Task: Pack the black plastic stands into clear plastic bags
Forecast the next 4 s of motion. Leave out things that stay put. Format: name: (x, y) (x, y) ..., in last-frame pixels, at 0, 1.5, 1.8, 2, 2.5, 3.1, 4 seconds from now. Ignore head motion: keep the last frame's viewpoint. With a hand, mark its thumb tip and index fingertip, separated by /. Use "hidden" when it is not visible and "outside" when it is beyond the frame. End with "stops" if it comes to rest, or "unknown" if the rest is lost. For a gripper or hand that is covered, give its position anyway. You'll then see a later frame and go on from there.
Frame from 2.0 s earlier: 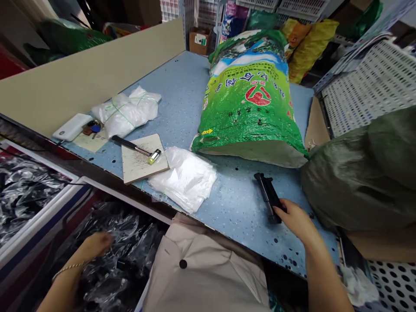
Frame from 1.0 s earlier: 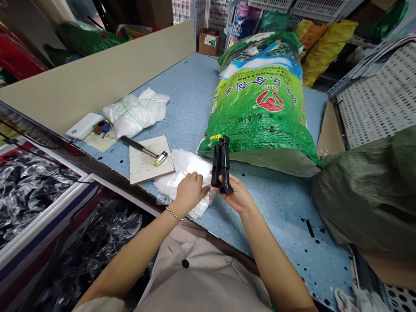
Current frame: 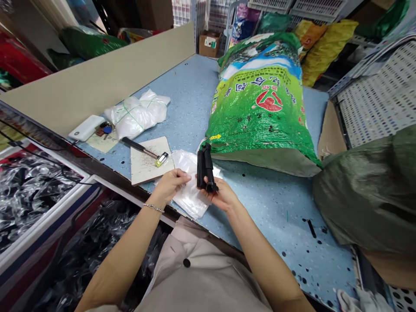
green printed woven sack: (261, 104) (267, 104) (264, 104) (270, 97) (268, 91) (278, 88) (291, 93)
right hand: (204, 179)/(202, 179) (282, 148)/(265, 151) (293, 124)/(283, 128) (308, 112)/(291, 118) (281, 138)/(280, 132) (305, 141)/(311, 133) (273, 191)/(265, 184)

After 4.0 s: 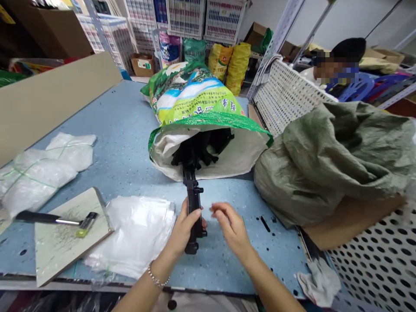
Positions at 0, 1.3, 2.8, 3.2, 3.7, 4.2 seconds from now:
black plastic stand: (194, 212) (241, 250) stops
black plastic stand: hidden (191, 195) (223, 256) stops
black plastic stand: hidden hidden (179, 190) (186, 232) (189, 217) (200, 237)
left hand: (202, 211)/(198, 199) (180, 194)/(195, 191) (185, 189)/(183, 186) (194, 213)/(199, 213) (194, 199)/(197, 196) (198, 222)/(192, 212)
right hand: (215, 217)/(208, 210) (205, 207)/(193, 225) (189, 211)/(192, 194) (200, 204)/(202, 202) (193, 236)/(199, 238) (208, 165)/(210, 160)

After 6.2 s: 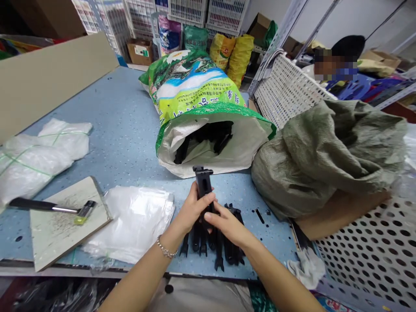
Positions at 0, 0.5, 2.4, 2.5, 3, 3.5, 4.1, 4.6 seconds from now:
black plastic stand: (235, 238) (235, 238) (235, 238) (229, 226) (232, 218) stops
black plastic stand: (205, 195) (191, 210) (183, 220) (179, 216) (187, 205) (157, 206) (141, 205) (134, 212)
clear plastic bag: (133, 222) (133, 222) (133, 222) (133, 222) (137, 221) (130, 229) (128, 226) (127, 232)
left hand: (212, 193)/(210, 185) (198, 199)/(199, 203) (185, 208)/(187, 211) (183, 206)/(188, 210) (153, 224)/(152, 223) (138, 219)/(137, 222) (141, 227)/(138, 219) (131, 226)/(132, 223)
right hand: (210, 215)/(200, 213) (199, 186)/(203, 193) (231, 227)/(233, 210) (226, 224)/(227, 205) (189, 232)/(187, 222) (162, 222)/(156, 222) (149, 220)/(140, 219) (140, 228)/(136, 228)

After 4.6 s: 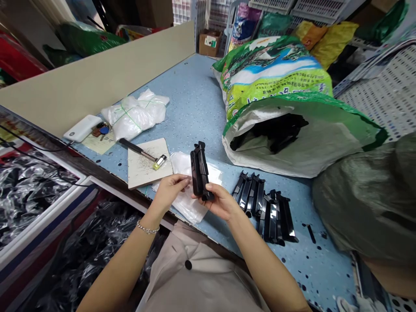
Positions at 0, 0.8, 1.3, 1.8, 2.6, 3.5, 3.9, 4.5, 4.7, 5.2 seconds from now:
black plastic stand: (242, 190) (242, 190) (242, 190) (237, 193) (237, 180) (203, 175) (216, 171) (206, 169) (208, 170) (213, 198)
black plastic stand: (200, 172) (204, 203) (183, 196) hidden hidden hidden hidden hidden hidden hidden
clear plastic bag: (192, 185) (191, 184) (185, 190) hidden hidden hidden hidden hidden hidden hidden
left hand: (193, 182)/(192, 181) (172, 187)/(181, 171) (178, 224)/(195, 207) (113, 227)/(114, 233) (196, 184)/(194, 189) (195, 186)/(188, 189) (188, 180)/(176, 187) (176, 184)/(175, 188) (169, 188)/(181, 183) (172, 180)/(184, 175)
right hand: (204, 186)/(198, 185) (214, 212)/(205, 217) (185, 239)/(178, 210) (238, 201)/(245, 186) (237, 188)/(235, 194) (205, 186)/(202, 189) (214, 184)/(210, 181) (207, 181)/(204, 184) (208, 181)/(206, 183) (213, 213)/(208, 220)

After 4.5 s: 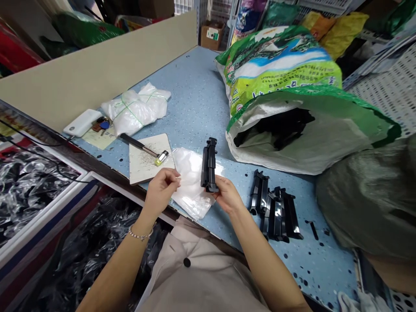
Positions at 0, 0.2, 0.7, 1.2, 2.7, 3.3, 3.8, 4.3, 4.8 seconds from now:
black plastic stand: (273, 215) (273, 215) (273, 215) (273, 215) (273, 215) (273, 215) (273, 215) (267, 213) (247, 198)
black plastic stand: (259, 192) (259, 192) (259, 192) (259, 192) (228, 182) (220, 191) (189, 182) hidden hidden
black plastic stand: (209, 166) (211, 167) (218, 195) (199, 186) hidden hidden hidden hidden hidden
left hand: (178, 180)/(177, 184) (171, 184)/(184, 179) (175, 177)/(187, 172) (194, 217)/(215, 192) (201, 180)/(196, 181) (183, 177)/(193, 170) (196, 223)/(207, 208) (155, 207)/(152, 210) (203, 175)/(197, 179)
right hand: (210, 178)/(207, 181) (211, 177)/(209, 180) (217, 210)/(212, 217) (203, 199)/(204, 204) (226, 188)/(220, 184) (216, 195)/(207, 196) (202, 211)/(196, 196) (269, 221)/(273, 217) (246, 203)/(240, 195)

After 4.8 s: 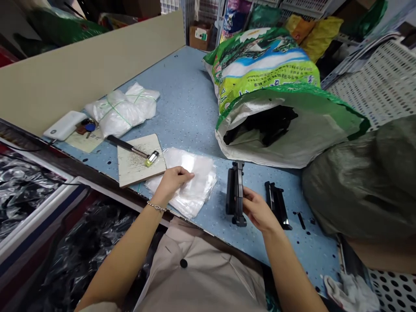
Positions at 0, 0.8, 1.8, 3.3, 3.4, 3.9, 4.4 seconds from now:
black plastic stand: (278, 205) (278, 205) (276, 208) (205, 169) (199, 170) (198, 172) (195, 195)
black plastic stand: (236, 193) (206, 185) hidden hidden hidden hidden hidden
left hand: (194, 174)/(188, 178) (182, 174)/(188, 167) (101, 234)/(96, 240) (193, 180)/(190, 181) (189, 179)/(185, 181) (184, 178)/(180, 176) (174, 180)/(182, 167)
right hand: (236, 199)/(231, 192) (210, 190)/(203, 195) (281, 216)/(284, 212) (204, 182)/(201, 180) (201, 182)/(199, 181) (199, 183)/(197, 183) (205, 202)/(195, 205)

